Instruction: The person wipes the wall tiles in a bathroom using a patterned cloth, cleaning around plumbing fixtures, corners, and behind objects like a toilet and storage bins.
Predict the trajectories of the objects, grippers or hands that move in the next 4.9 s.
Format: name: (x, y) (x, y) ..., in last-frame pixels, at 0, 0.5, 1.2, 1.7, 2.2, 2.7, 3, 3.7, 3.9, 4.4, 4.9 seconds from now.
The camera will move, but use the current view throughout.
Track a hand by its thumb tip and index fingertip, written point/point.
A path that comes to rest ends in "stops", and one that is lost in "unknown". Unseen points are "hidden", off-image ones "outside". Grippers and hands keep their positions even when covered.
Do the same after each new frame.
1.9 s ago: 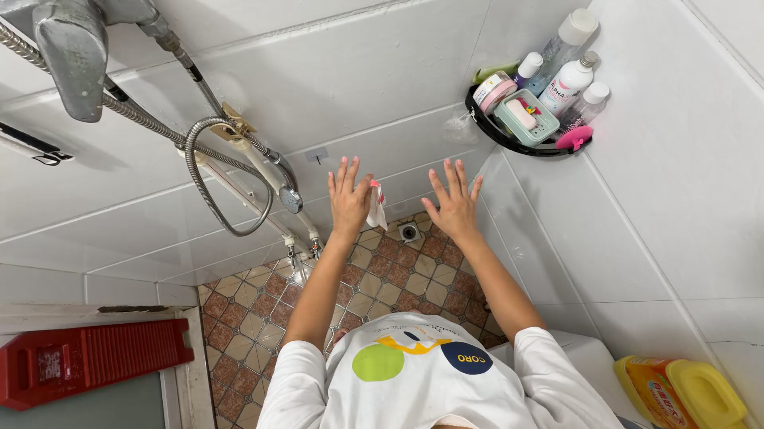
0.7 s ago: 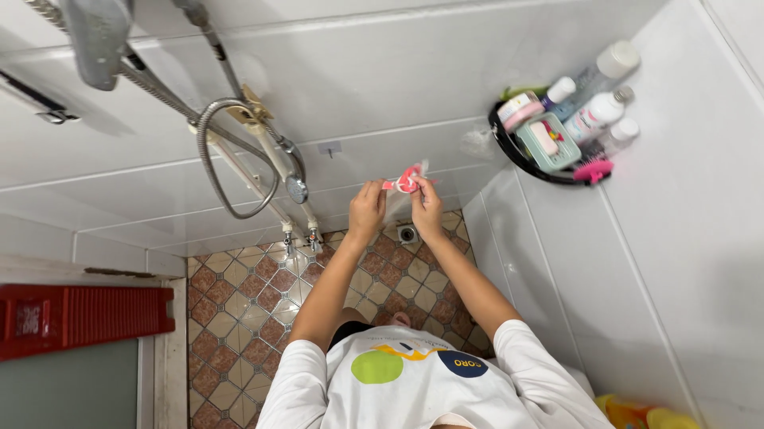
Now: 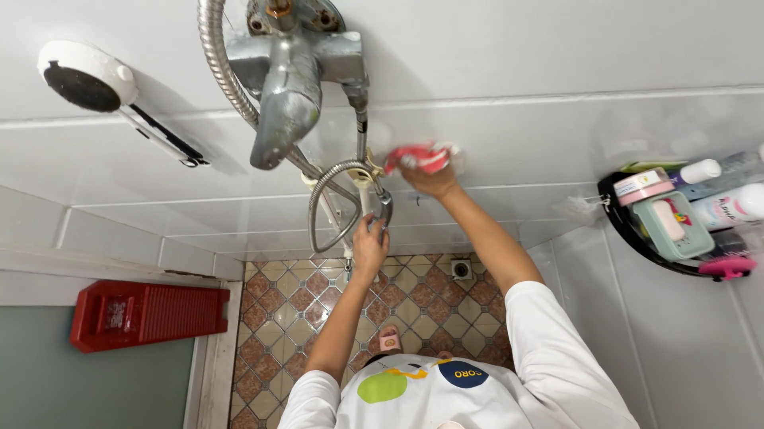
red and white patterned cloth: (420, 158) (404, 191) (456, 173) (393, 213) (484, 163) (579, 159) (543, 184) (459, 197) (455, 200) (389, 203) (388, 204)
left hand: (384, 231)/(382, 219) (375, 224)/(373, 213) (374, 219)/(371, 207) (383, 208)/(376, 191) (384, 211)/(373, 198) (423, 222)/(419, 210) (466, 222)/(461, 209) (424, 235)/(418, 223) (405, 239)/(401, 228) (380, 237)/(375, 231) (379, 252)/(374, 246)
right hand: (406, 172)/(397, 158) (402, 203)/(391, 197) (450, 189)/(449, 171) (388, 220)/(389, 209) (459, 175)/(472, 158) (555, 150)/(596, 149) (518, 178)/(562, 179) (452, 212)/(444, 207) (439, 214)/(430, 208) (382, 215)/(376, 208) (384, 215)/(375, 209)

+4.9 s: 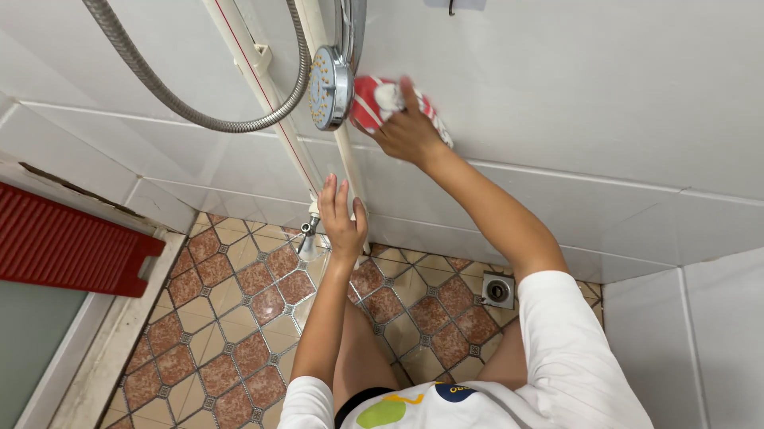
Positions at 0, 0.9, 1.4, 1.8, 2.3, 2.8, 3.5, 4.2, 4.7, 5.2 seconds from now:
red and white patterned cloth: (388, 105) (382, 99) (408, 160) (427, 135) (593, 61) (753, 145) outside (659, 231) (689, 236) outside
left hand: (355, 200)/(345, 182) (359, 197)/(345, 177) (370, 197)/(357, 175) (413, 183)/(403, 160) (471, 185)/(470, 160) (513, 202)/(518, 180) (602, 184)/(620, 159) (531, 204)/(541, 182) (553, 211)/(566, 189) (567, 195)/(581, 173)
right hand: (379, 127)/(361, 108) (372, 112)/(353, 101) (406, 181)/(398, 158) (426, 152)/(418, 136) (632, 59)/(679, 37) (693, 138)/(762, 138) outside (675, 217)/(695, 232) (706, 219)/(742, 238) (743, 180)/outside

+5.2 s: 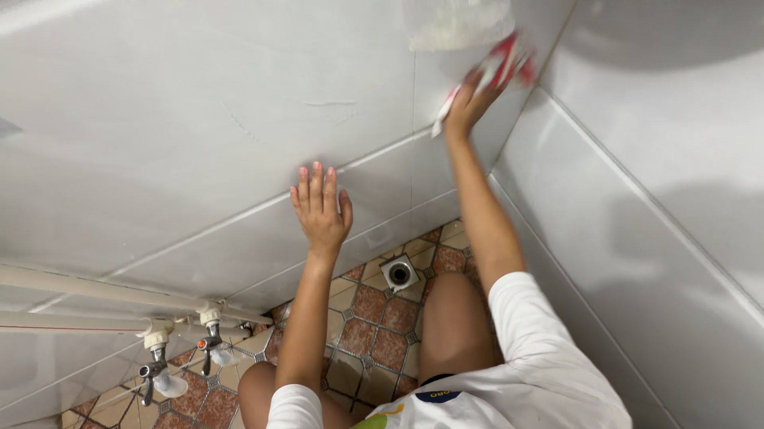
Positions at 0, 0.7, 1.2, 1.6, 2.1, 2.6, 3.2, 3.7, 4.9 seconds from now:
red and white patterned cloth: (493, 69) (315, 179) (203, 242) (270, 285) (236, 282) (452, 163) (258, 278) (271, 266) (258, 278)
left hand: (340, 191)/(331, 169) (273, 241)/(255, 224) (199, 325)/(175, 314) (203, 342)/(183, 329) (212, 341)/(191, 330) (277, 296)/(263, 282) (224, 340)/(204, 329) (225, 346)/(206, 337) (231, 338)/(211, 330)
right hand: (460, 96)/(491, 90) (296, 203)/(295, 183) (217, 257)/(195, 245) (288, 282)/(267, 283) (250, 282)/(230, 281) (427, 161)/(452, 148) (272, 282)/(260, 278) (280, 274)/(270, 270) (266, 285)/(254, 284)

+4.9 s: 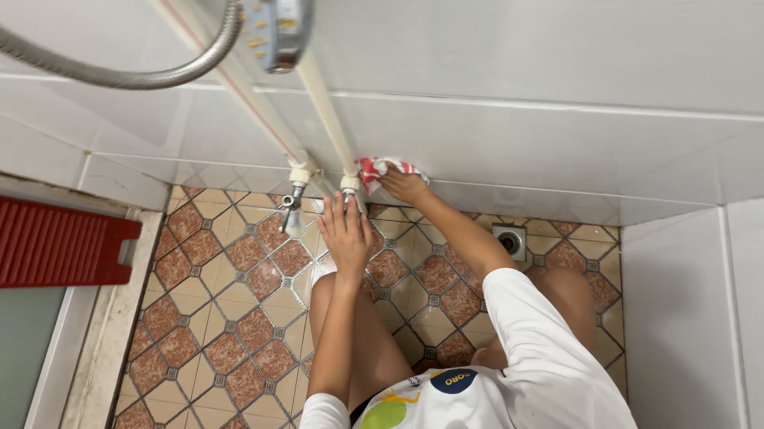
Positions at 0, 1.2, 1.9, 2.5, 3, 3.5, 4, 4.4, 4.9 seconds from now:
red and white patterned cloth: (384, 170) (633, 219) (612, 221) (465, 203) (505, 199) (386, 202) (508, 212) (665, 211) outside
left hand: (362, 215)/(350, 197) (460, 225)/(462, 207) (450, 235)/(453, 219) (402, 245)/(403, 226) (395, 241)/(396, 223) (365, 255)/(363, 237) (396, 247)/(396, 231) (457, 222)/(462, 205) (498, 192)/(509, 172)
right hand: (388, 182)/(378, 174) (596, 204)/(584, 202) (627, 210)/(614, 203) (473, 190)/(466, 188) (495, 185)/(484, 178) (403, 188)/(380, 183) (523, 202)/(506, 192) (682, 203)/(673, 194) outside

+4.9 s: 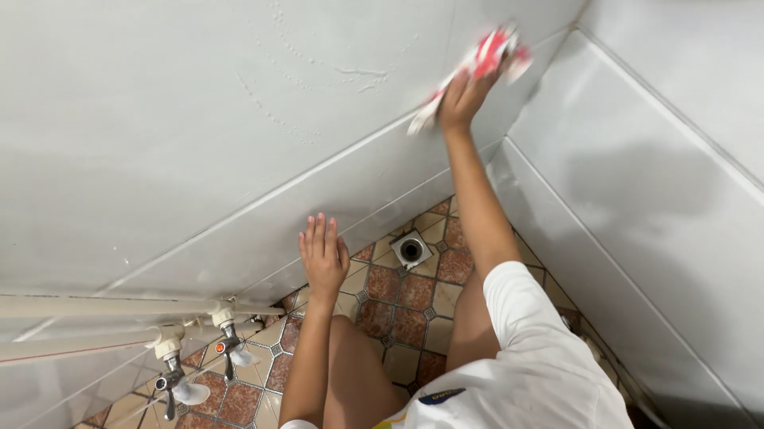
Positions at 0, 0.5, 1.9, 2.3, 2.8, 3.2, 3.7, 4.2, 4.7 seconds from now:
red and white patterned cloth: (483, 62) outside outside outside (598, 104) outside outside outside outside
left hand: (338, 239)/(332, 220) (396, 183)/(400, 159) outside outside (624, 134)/(617, 93) outside outside outside (755, 360)/outside
right hand: (464, 67)/(482, 45) (722, 142)/outside outside outside outside outside outside outside outside

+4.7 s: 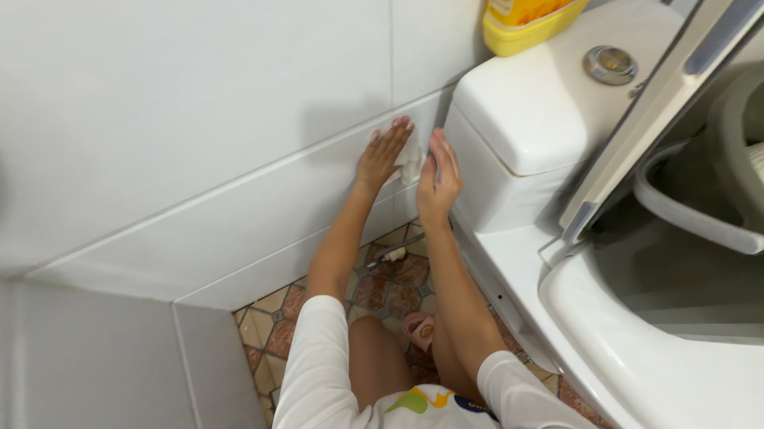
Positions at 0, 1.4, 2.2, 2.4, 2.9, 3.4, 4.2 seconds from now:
red and white patterned cloth: (406, 160) (323, 182) (271, 198) (272, 190) (150, 229) (196, 282) (226, 245)
left hand: (397, 164)/(410, 130) (323, 204)/(327, 189) (295, 199)/(273, 190) (311, 179)/(283, 173) (161, 222)/(121, 232) (204, 256)/(170, 273) (278, 220)/(282, 208)
right hand: (432, 155)/(431, 137) (325, 176)/(302, 171) (298, 197)/(286, 192) (316, 187)/(304, 187) (305, 201)/(292, 207) (330, 213)/(319, 220) (312, 241)/(301, 244)

